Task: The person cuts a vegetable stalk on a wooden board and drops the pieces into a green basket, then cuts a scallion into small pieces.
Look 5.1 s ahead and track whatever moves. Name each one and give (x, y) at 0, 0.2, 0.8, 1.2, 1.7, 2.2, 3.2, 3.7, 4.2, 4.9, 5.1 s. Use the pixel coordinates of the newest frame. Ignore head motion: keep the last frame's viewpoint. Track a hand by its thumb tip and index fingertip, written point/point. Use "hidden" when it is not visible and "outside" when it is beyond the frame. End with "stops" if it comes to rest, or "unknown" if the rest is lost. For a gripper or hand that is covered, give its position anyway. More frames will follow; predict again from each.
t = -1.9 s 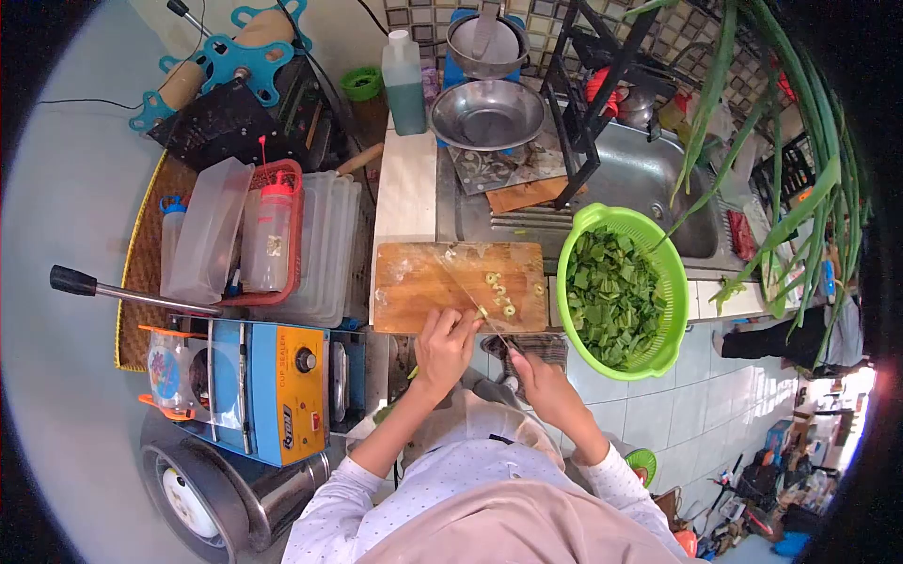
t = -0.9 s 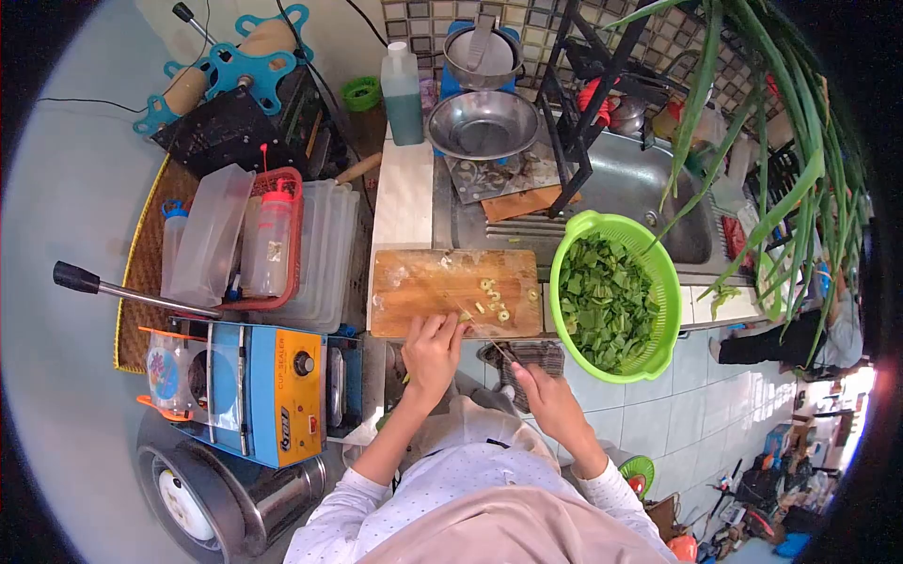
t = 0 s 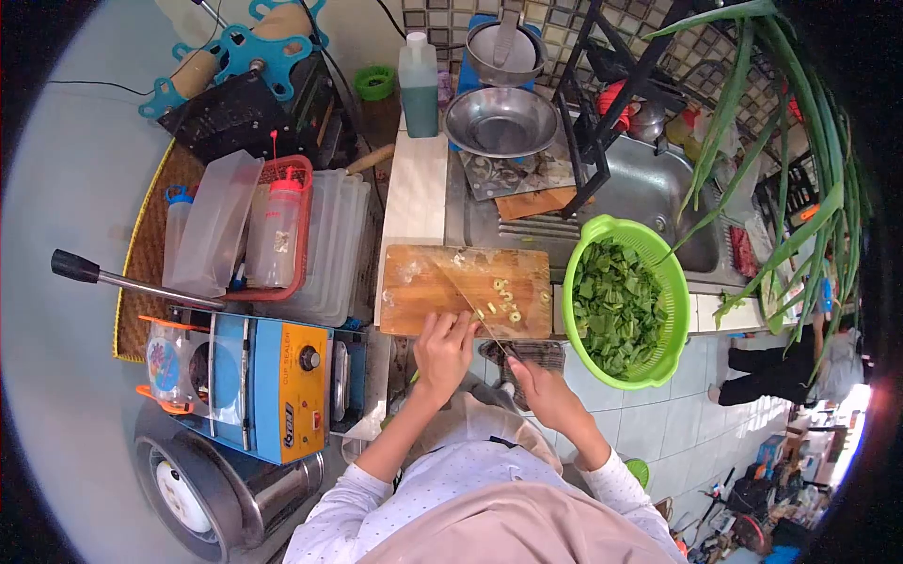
kitchen knife with pink handle: (484, 323) (472, 313) (495, 324) (493, 336) (483, 322) (470, 310) (491, 327) (490, 328) (456, 296) (483, 315) (480, 316)
right hand: (515, 364)/(517, 373) (501, 350)/(508, 360) (528, 364)/(524, 378) (526, 372)/(522, 381) (512, 357)/(517, 377) (504, 344)/(511, 362) (522, 361)/(521, 375) (520, 361)/(528, 380) (487, 328)/(494, 342) (513, 345)/(513, 360) (510, 349)/(519, 363)

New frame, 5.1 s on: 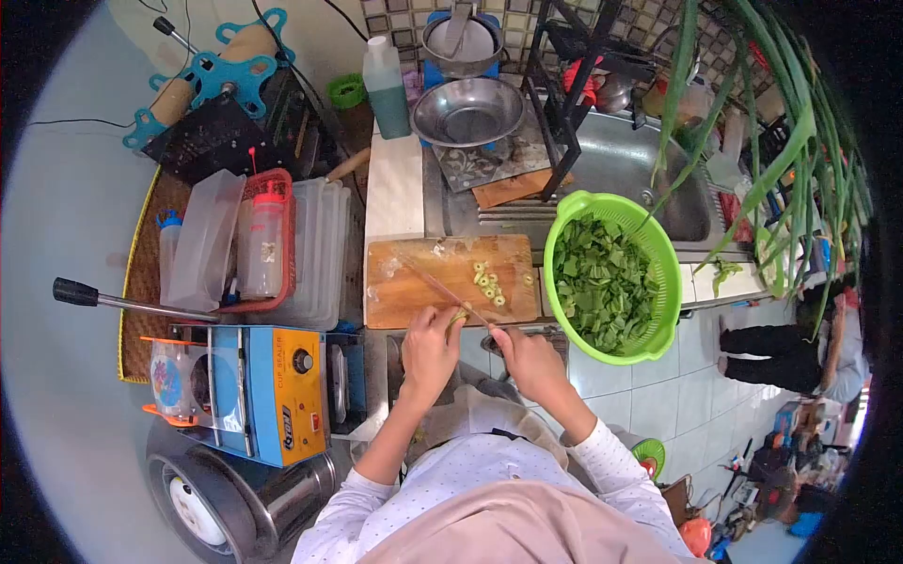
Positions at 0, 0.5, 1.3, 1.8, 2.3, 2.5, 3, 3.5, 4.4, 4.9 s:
kitchen knife with pink handle: (463, 305) (455, 300) (476, 311) (480, 323) (464, 311) (456, 303) (454, 300) (469, 309) (483, 316) (493, 322)
scallion stalk with green leaves: (422, 358) (447, 381) (428, 355) (424, 354) (424, 354) (423, 354) (423, 354) (422, 355) (426, 356) (414, 348)
left hand: (460, 321)/(455, 309) (480, 349)/(478, 337) (461, 319)/(455, 308) (459, 320)/(454, 313) (458, 320)/(452, 313) (458, 320)/(453, 312) (456, 317)/(453, 310) (460, 319)/(454, 308) (458, 314)/(453, 306) (444, 304)/(440, 300)
right hand: (495, 333)/(508, 348) (486, 329)/(499, 339) (512, 338)/(516, 351) (515, 354)/(527, 365) (493, 337)/(508, 353) (487, 332)/(502, 347) (482, 329)/(494, 343) (508, 340)/(522, 355) (516, 351)/(521, 367) (526, 352)/(524, 362)

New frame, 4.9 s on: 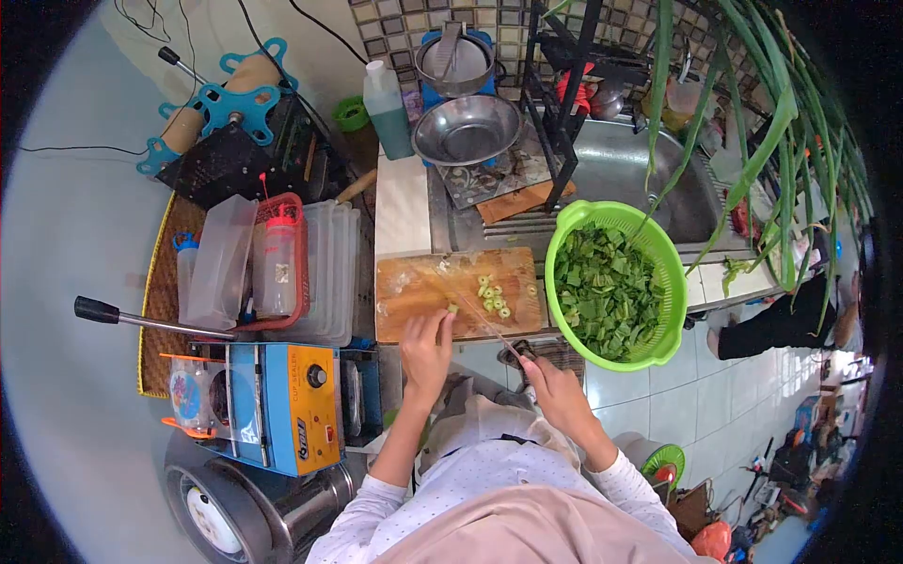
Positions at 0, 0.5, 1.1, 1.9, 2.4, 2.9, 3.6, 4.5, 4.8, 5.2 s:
scallion stalk with green leaves: (422, 361) (401, 340) (401, 342) (402, 342) (401, 343) (404, 345) (423, 351) stops
left hand: (450, 318)/(446, 314) (455, 312)/(451, 307) (457, 315)/(453, 312) (456, 310)/(451, 305) (431, 304)/(425, 288) (432, 309)/(430, 297) (469, 318)/(463, 309) stops
right hand: (530, 362)/(531, 372) (530, 362)/(533, 373) (532, 377)/(538, 389) (533, 373)/(538, 386) (535, 381)/(539, 399) (531, 370)/(538, 386) (528, 384)/(540, 393) (535, 378)/(542, 385) (525, 364)/(531, 374) (519, 354)/(528, 366)

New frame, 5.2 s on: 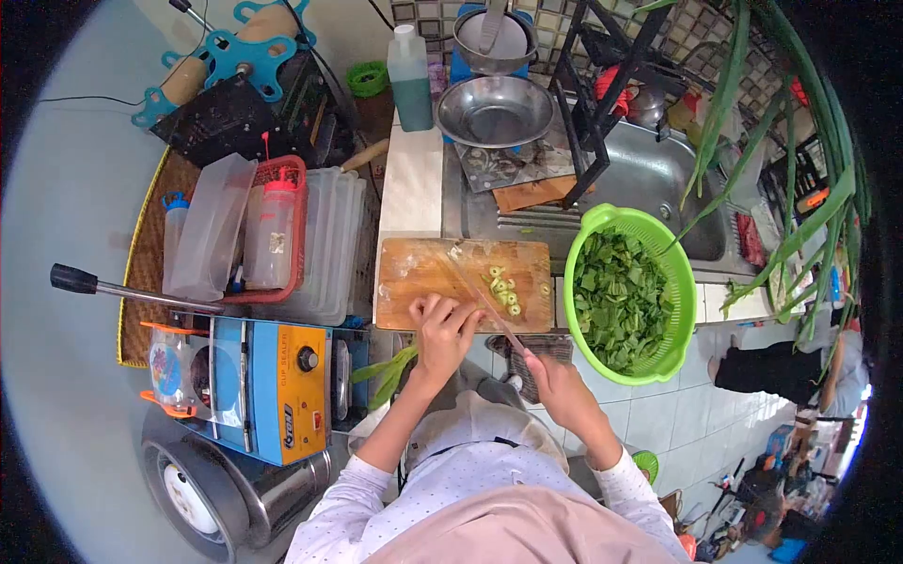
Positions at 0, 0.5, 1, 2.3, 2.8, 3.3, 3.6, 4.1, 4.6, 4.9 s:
kitchen knife with pink handle: (499, 321) (482, 296) (484, 301) (492, 320) (479, 301) (487, 311) (480, 303) (482, 307) (499, 317) (511, 307)
right hand: (529, 357)/(533, 369) (512, 334)/(513, 343) (506, 336)/(511, 346) (521, 358)/(529, 368) (509, 339)/(513, 345) (512, 339)/(510, 343) (505, 332)/(508, 340) (509, 341)/(509, 343) (531, 350)/(531, 364) (537, 346)/(539, 360)

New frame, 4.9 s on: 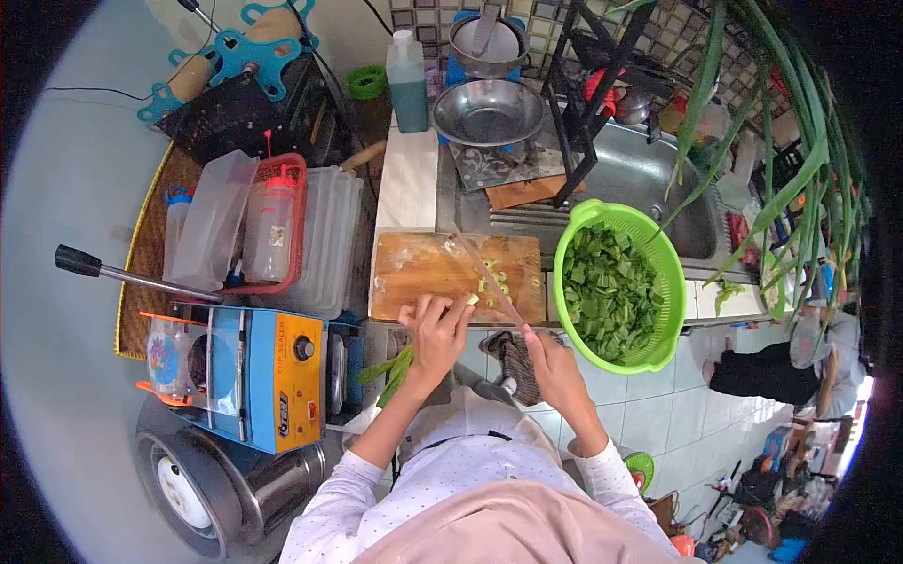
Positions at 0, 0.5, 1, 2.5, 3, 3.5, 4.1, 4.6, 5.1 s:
kitchen knife with pink handle: (502, 298) (484, 308) (483, 294) (492, 325) (483, 311) (472, 297) (477, 307) (508, 293) (493, 306)
right hand: (528, 334)/(530, 350) (516, 348)/(530, 353) (509, 339)/(523, 337) (515, 357)/(521, 363) (512, 348)/(516, 352) (500, 335)/(508, 344) (500, 344)/(508, 352) (534, 329)/(528, 339) (520, 343)/(525, 352)

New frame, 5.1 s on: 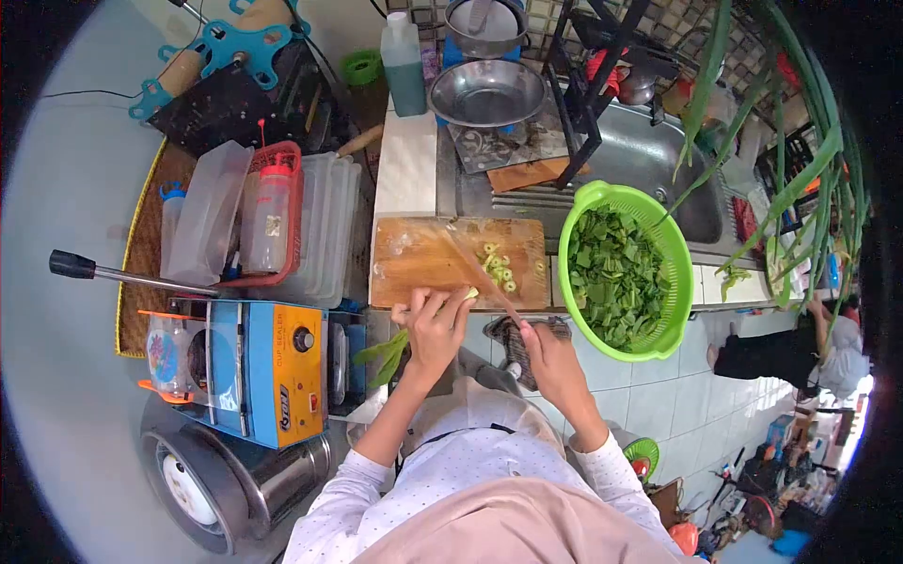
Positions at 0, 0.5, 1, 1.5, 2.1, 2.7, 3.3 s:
kitchen knife with pink handle: (497, 292) (488, 300) (479, 296) (467, 282) (484, 289) (490, 288) (474, 293)
right hand: (525, 330)/(530, 339) (516, 337)/(519, 344) (506, 332)/(511, 339) (493, 318)/(501, 323) (511, 316)/(512, 332) (519, 324)/(521, 335) (498, 330)/(509, 333)

